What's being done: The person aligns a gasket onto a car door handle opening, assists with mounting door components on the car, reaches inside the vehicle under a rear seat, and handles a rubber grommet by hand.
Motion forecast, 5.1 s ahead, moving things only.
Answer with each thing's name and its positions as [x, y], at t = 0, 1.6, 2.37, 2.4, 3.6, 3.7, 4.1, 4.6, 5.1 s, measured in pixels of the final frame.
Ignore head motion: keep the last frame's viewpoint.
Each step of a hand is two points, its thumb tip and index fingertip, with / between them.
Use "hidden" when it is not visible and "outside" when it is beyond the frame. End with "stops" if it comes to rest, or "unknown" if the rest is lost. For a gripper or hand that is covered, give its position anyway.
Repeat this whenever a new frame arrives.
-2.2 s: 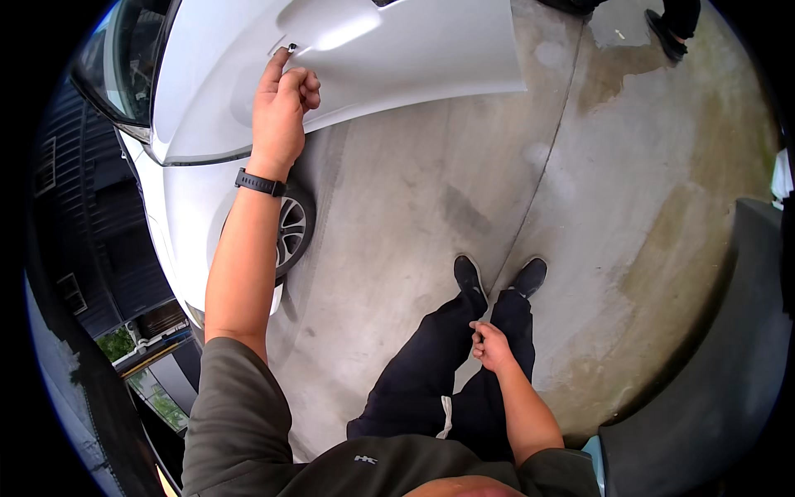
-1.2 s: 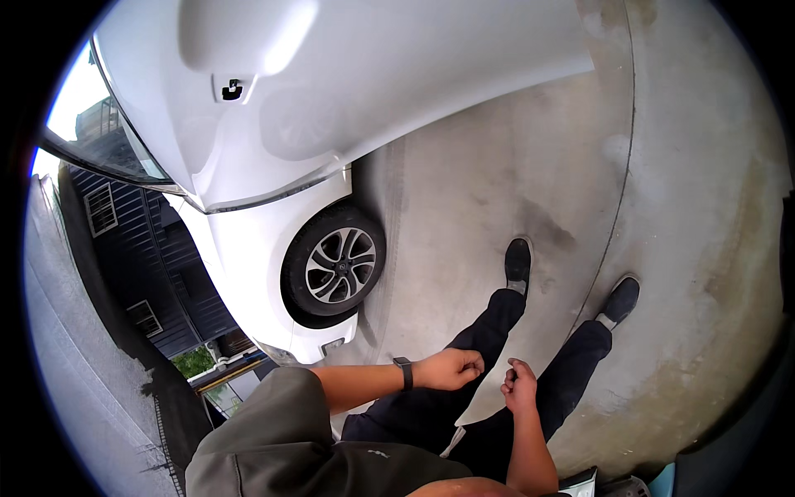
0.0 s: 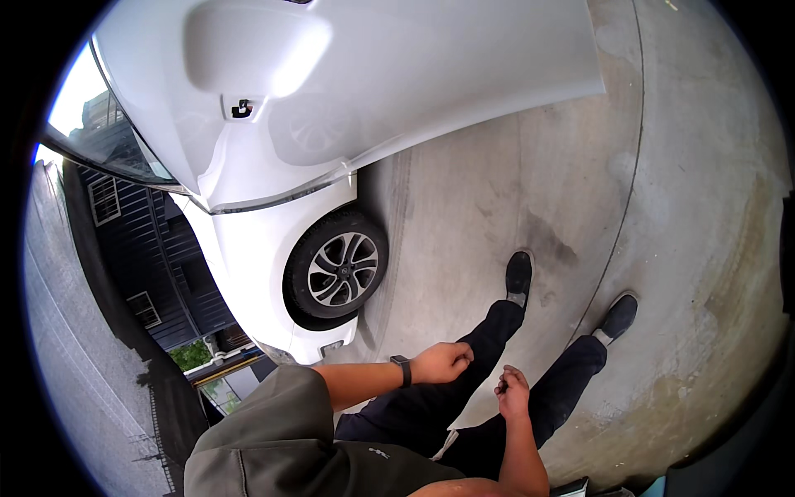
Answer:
black door handle gasket: [502, 386] [515, 385] hidden hidden [473, 404] [465, 407] [441, 381] [329, 323] [326, 288]
left hand: [465, 361]/[469, 359] [461, 374]/[467, 370] [420, 355]/[429, 355] [417, 351]/[426, 351] [471, 416]/[470, 408] [468, 416]/[467, 408] [434, 377]/[431, 381] [318, 296]/[329, 328] [313, 277]/[330, 279]
right hand: [506, 372]/[505, 367] [517, 370]/[517, 372] [513, 380]/[514, 378] [509, 377]/[511, 376] [483, 407]/[490, 393] [472, 415]/[480, 399] [450, 394]/[460, 373] [334, 339]/[332, 317] [326, 289]/[338, 269]

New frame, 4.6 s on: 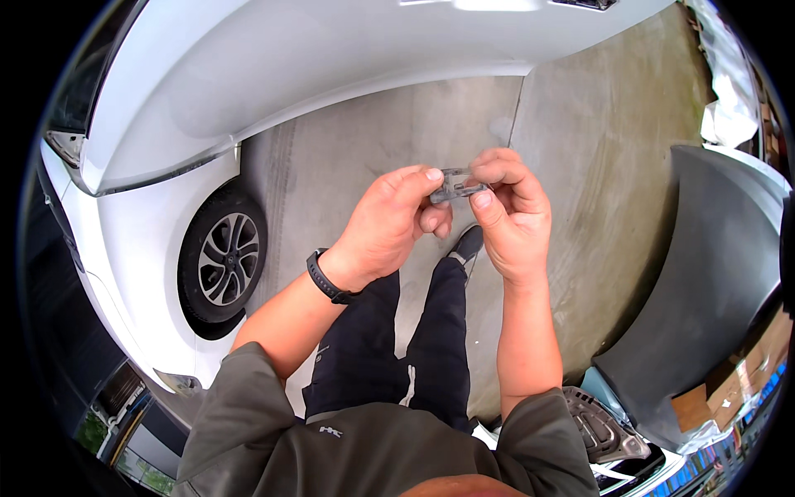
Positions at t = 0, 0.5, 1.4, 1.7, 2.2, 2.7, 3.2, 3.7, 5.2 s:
black door handle gasket: [457, 185] [437, 159] [433, 75] [424, 79] [431, 17] [444, 98] [444, 232] [449, 251] [494, 107]
left hand: [434, 165]/[437, 201] [419, 151]/[423, 157] [406, 76]/[417, 85] [402, 77]/[417, 75] [398, 35]/[416, 32] [402, 72]/[400, 39] [414, 47]/outside [407, 34]/outside [424, 75]/[418, 7]
right hand: [477, 192]/[481, 168] [462, 149]/[463, 137] [464, 81]/[462, 89] [452, 83]/[451, 91] [453, 23]/[454, 28] [465, 102]/[462, 100] [457, 229]/[455, 233] [457, 244]/[457, 247] [508, 109]/[503, 104]

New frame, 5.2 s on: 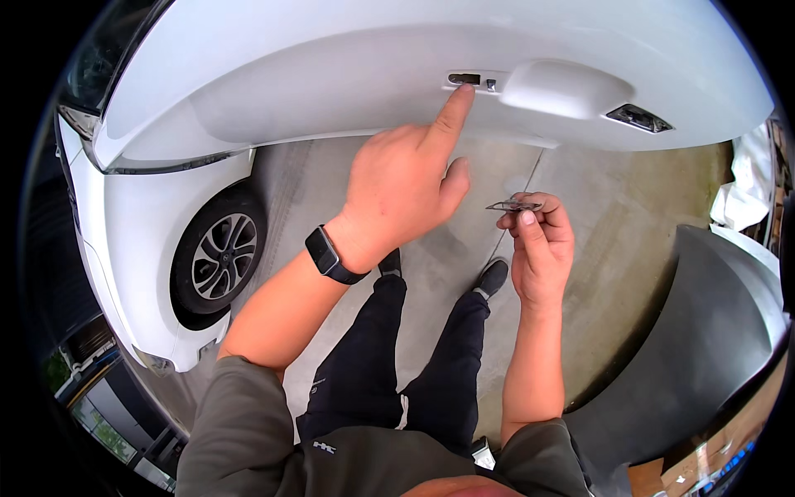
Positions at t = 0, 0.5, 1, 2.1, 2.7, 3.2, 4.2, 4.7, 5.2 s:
black door handle gasket: [513, 206] [476, 100] [481, 76] [479, 73] [485, 71] [489, 78] [477, 70] [466, 70] [466, 77]
left hand: [450, 162]/[462, 87] [436, 127]/[433, 108] [414, 136]/[444, 86] [407, 134]/[450, 89] [409, 135]/[456, 83] [409, 137]/[461, 86] [409, 136]/[460, 80] [422, 134]/[470, 75] [449, 157]/[471, 75]
right hand: [526, 213]/[523, 205] [492, 119]/[499, 110] [492, 97]/[507, 90] [474, 88]/[495, 89] [477, 75]/[497, 87] [484, 71]/[506, 94] [477, 87]/[502, 95] [497, 85]/[513, 92] [506, 86]/[523, 89]

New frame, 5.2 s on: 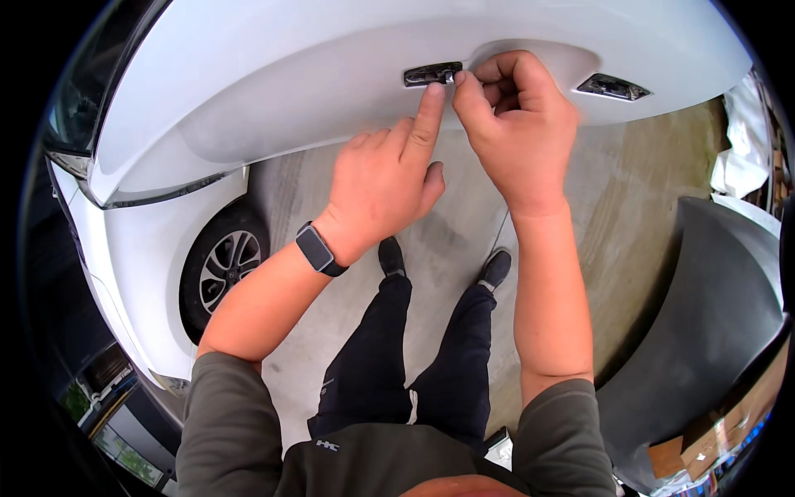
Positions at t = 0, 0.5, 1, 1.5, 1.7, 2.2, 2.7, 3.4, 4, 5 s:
black door handle gasket: [432, 75] [385, 70] [388, 65] [374, 79] [346, 100] hidden hidden hidden hidden hidden
left hand: [425, 157]/[431, 75] [400, 157]/[401, 72] [427, 162]/[393, 68] [442, 162]/[381, 101] [454, 197]/[424, 179] [665, 106]/[650, 105] [740, 127]/[728, 121] [689, 74]/[677, 72] [671, 68]/[662, 74] unknown
right hand: [468, 80]/[487, 80] [479, 171]/[491, 166] [606, 363]/[606, 362] [636, 325]/[633, 321] [650, 332]/[647, 331] [703, 282]/[699, 282] [756, 207]/[755, 211] [756, 165]/[754, 167] [737, 87]/[735, 90] unknown

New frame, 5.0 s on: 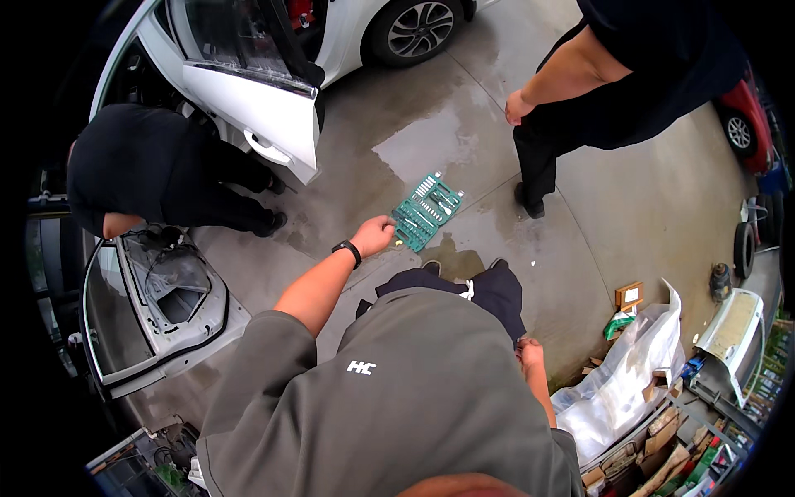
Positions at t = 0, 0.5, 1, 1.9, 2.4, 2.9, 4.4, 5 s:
left hand: [392, 231]/[394, 228] [418, 227]/[412, 224] [300, 9]/outside [265, 21]/[223, 32] outside [521, 138]/[506, 137] [553, 31]/[547, 34] [554, 40]/[551, 46]
right hand: [521, 338]/[519, 340] [598, 221]/[595, 223] [591, 163]/[588, 165] [579, 104]/[576, 107] [603, 130]/[601, 133] [613, 127]/[611, 130] [609, 46]/[605, 45] outside/[546, 2]

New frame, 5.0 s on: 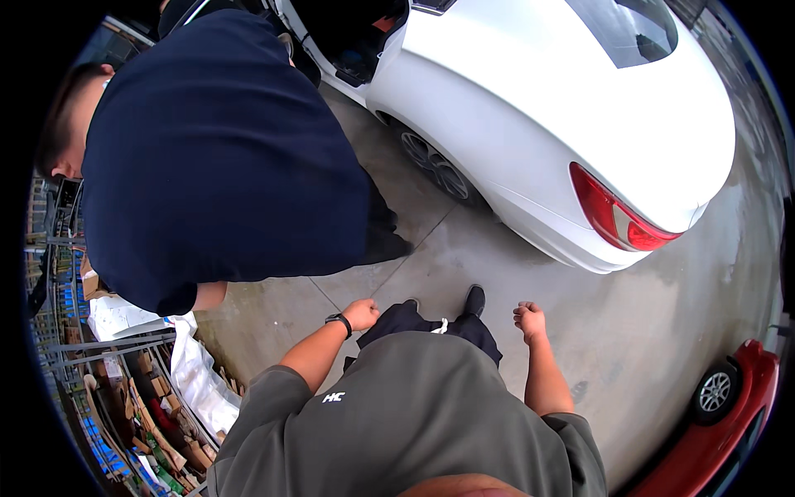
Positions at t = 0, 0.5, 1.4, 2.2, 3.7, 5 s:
left hand: [375, 310]/[375, 308] [384, 271]/[385, 267] [305, 259]/[311, 262] [339, 128]/[341, 131] [365, 56]/[365, 53] [391, 51]/[399, 45]
right hand: [517, 310]/[517, 305] [496, 264]/[495, 262] [384, 155]/[386, 157] [399, 50]/[404, 49] [393, 49]/[398, 49] [392, 49]/[397, 50]

